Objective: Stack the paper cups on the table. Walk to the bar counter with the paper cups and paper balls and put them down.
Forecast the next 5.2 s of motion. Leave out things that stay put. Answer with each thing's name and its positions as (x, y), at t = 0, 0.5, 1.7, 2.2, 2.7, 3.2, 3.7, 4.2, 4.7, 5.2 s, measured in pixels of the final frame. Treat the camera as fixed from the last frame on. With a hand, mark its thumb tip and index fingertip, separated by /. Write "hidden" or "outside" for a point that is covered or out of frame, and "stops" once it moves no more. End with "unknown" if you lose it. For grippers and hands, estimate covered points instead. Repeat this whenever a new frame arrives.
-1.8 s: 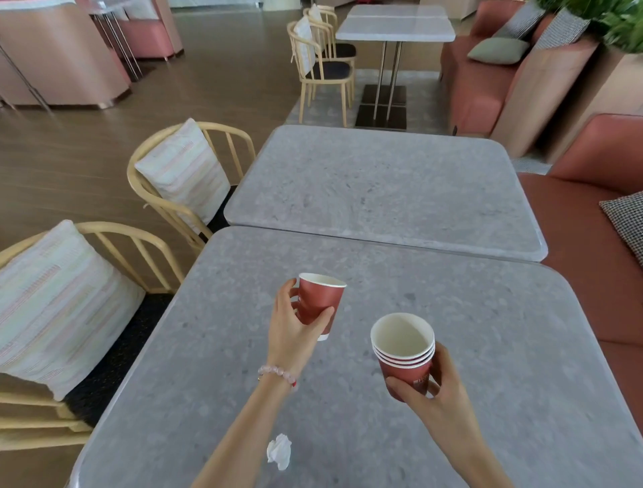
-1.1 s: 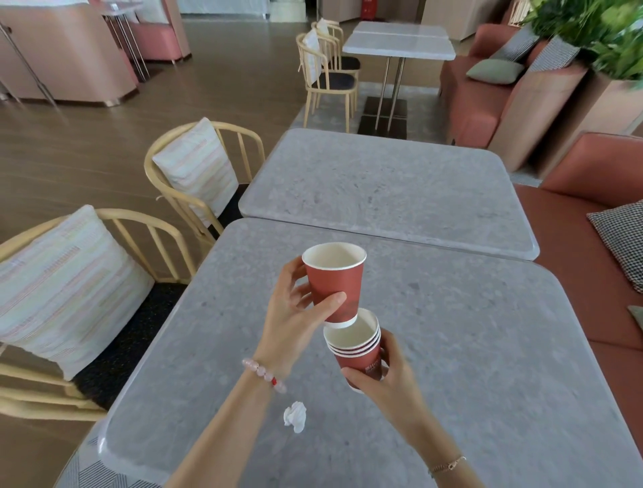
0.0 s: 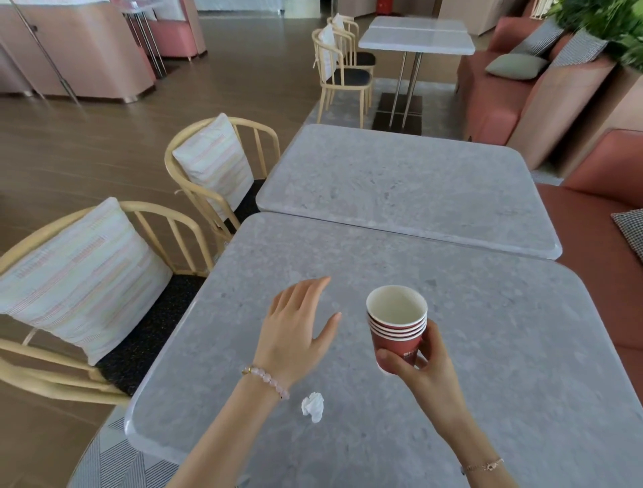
red paper cup: (397, 311) (409, 333) (406, 341) (402, 334) (381, 298) (324, 278) (283, 371) (128, 462) outside outside
stack of red paper cups: (397, 335) (407, 358) (406, 367) (402, 360) (380, 323) (325, 306) (295, 405) outside outside outside
crumpled white paper ball: (313, 407) (313, 407) (317, 406) (324, 350) (296, 296) (218, 294) outside outside hidden hidden
left hand: (337, 311)/(326, 280) (323, 397)/(318, 366) (304, 410)/(312, 405) (312, 359)/(324, 348) (294, 304)/(295, 284) (218, 303)/(214, 284) (143, 487)/(130, 466) outside unknown
right hand: (379, 358)/(399, 318) (390, 383)/(412, 342) (390, 392)/(411, 348) (384, 385)/(407, 340) (360, 350)/(385, 303) (308, 336)/(327, 283) (283, 450)/(288, 376) outside/(145, 460) outside outside

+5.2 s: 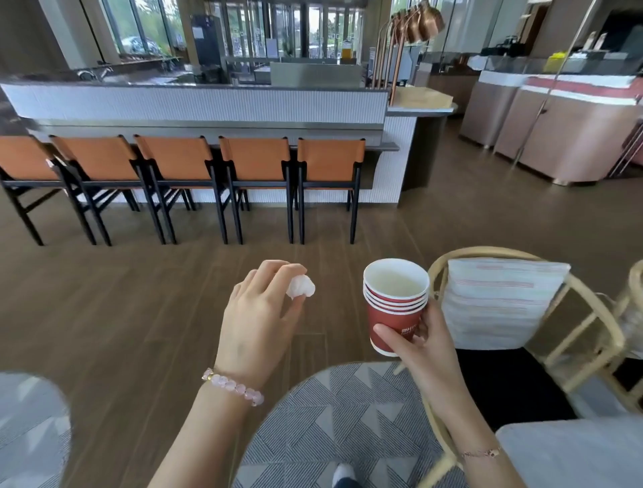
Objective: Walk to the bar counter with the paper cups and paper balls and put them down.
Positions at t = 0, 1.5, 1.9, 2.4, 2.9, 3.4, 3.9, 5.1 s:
red paper cup: (396, 285) (373, 134) (394, 128) (428, 119) (453, 110) (473, 105) (500, 98) (525, 90)
stack of red paper cups: (395, 311) (370, 143) (391, 135) (425, 125) (450, 116) (470, 110) (497, 102) (523, 94)
crumpled white paper ball: (300, 287) (339, 129) (364, 126) (403, 118) (432, 107) (451, 103) (479, 96) (508, 89)
left hand: (297, 292)/(301, 276) (337, 133)/(340, 125) (362, 129)/(365, 123) (402, 121)/(403, 116) (430, 110)/(431, 105) (450, 107)/(451, 101) (477, 99)/(480, 94) (507, 91)/(508, 88)
right hand: (375, 333)/(398, 291) (360, 149)/(373, 138) (383, 139)/(395, 131) (418, 128)/(429, 122) (443, 119)/(454, 113) (464, 113)/(473, 108) (492, 104)/(500, 101) (518, 96)/(525, 92)

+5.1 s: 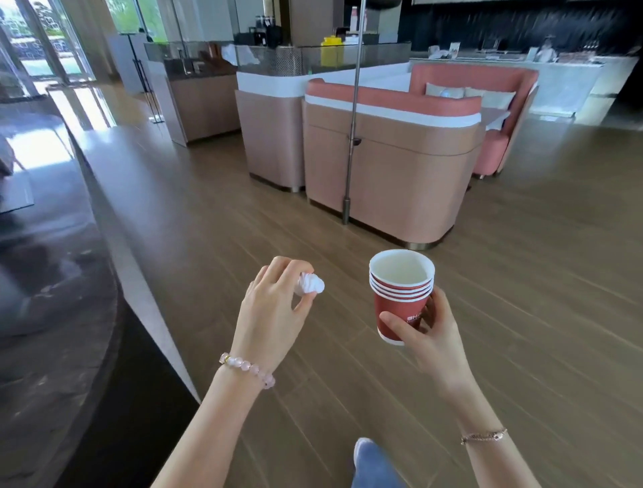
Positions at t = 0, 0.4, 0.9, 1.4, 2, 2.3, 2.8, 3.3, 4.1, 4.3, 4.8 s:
red paper cup: (402, 274) (367, 178) (307, 144) (252, 119) (205, 108) (194, 103) (175, 95) (168, 90) (169, 80) (168, 76) (175, 73)
stack of red paper cups: (401, 301) (369, 194) (309, 155) (255, 128) (209, 115) (197, 110) (177, 101) (170, 95) (170, 84) (169, 80) (175, 76)
crumpled white paper ball: (310, 285) (307, 193) (265, 153) (218, 126) (180, 114) (170, 108) (154, 96) (148, 91) (152, 81) (151, 77) (159, 74)
left hand: (308, 290)/(310, 277) (308, 197)/(307, 188) (266, 154)/(265, 150) (219, 127)/(217, 123) (181, 115)/(179, 111) (171, 109)/(169, 106) (155, 98)/(153, 94) (149, 92)/(147, 88) (152, 82)/(151, 80) (151, 78)/(151, 76) (159, 74)/(159, 73)
right hand: (382, 318)/(406, 281) (358, 206)/(369, 182) (304, 164)/(309, 148) (251, 135)/(254, 123) (207, 121)/(208, 112) (195, 115)/(196, 107) (174, 105)/(177, 98) (167, 98)/(170, 93) (168, 87)/(170, 82) (166, 83)/(170, 78) (172, 79)/(176, 75)

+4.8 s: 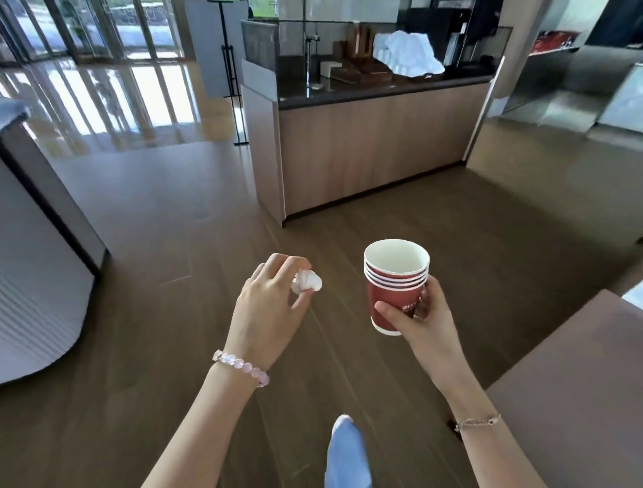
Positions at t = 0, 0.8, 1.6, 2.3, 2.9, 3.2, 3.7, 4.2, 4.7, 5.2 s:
red paper cup: (397, 263) (462, 153) (562, 147) outside outside outside outside outside outside outside
stack of red paper cups: (396, 290) (457, 162) (547, 157) outside outside outside outside outside stops
crumpled white paper ball: (307, 282) (411, 150) (514, 131) outside outside outside outside outside outside outside
left hand: (308, 284)/(309, 276) (410, 148)/(414, 142) (512, 137)/(516, 130) outside outside outside outside outside outside outside
right hand: (376, 309)/(398, 272) (443, 168)/(463, 153) (530, 156)/(559, 151) outside outside outside outside outside outside outside

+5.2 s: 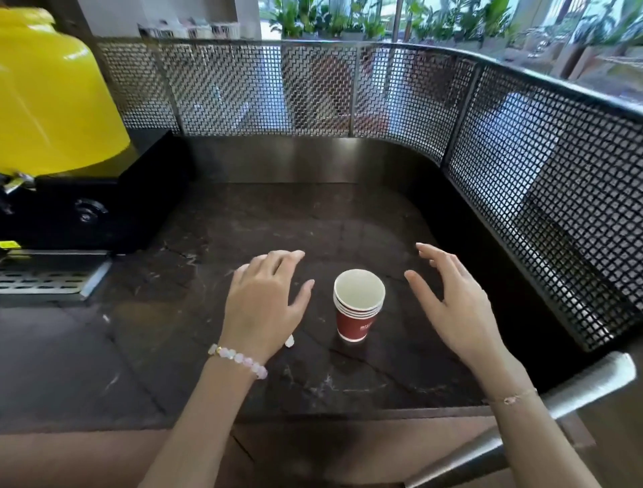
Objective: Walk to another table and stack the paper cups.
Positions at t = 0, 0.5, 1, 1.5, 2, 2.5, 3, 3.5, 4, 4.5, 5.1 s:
left hand: (309, 280)/(299, 258) (355, 263)/(341, 238) (412, 279)/(398, 245) (588, 355)/(552, 299) outside unknown
right hand: (407, 276)/(418, 244) (431, 266)/(442, 230) (491, 288)/(517, 246) outside unknown

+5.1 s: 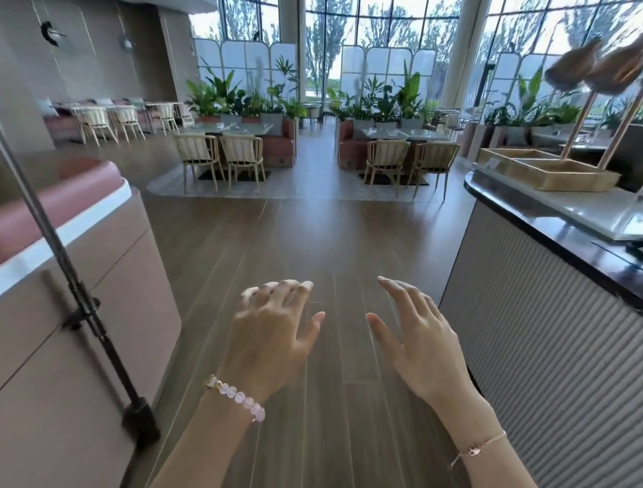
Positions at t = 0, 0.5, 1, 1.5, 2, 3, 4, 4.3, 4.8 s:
left hand: (319, 312)/(307, 292) (362, 212)/(352, 208) (349, 175)/(344, 174) (349, 155)/(345, 155) (367, 137)/(365, 137) (401, 128)/(401, 129) (443, 127)/(444, 127) (454, 123)/(455, 123) (471, 122)/(472, 123)
right hand: (370, 315)/(377, 280) (388, 212)/(390, 200) (369, 177)/(373, 171) (366, 154)/(370, 151) (379, 138)/(383, 135) (410, 130)/(415, 130) (449, 127)/(454, 127) (459, 122)/(464, 122) (476, 123)/(481, 123)

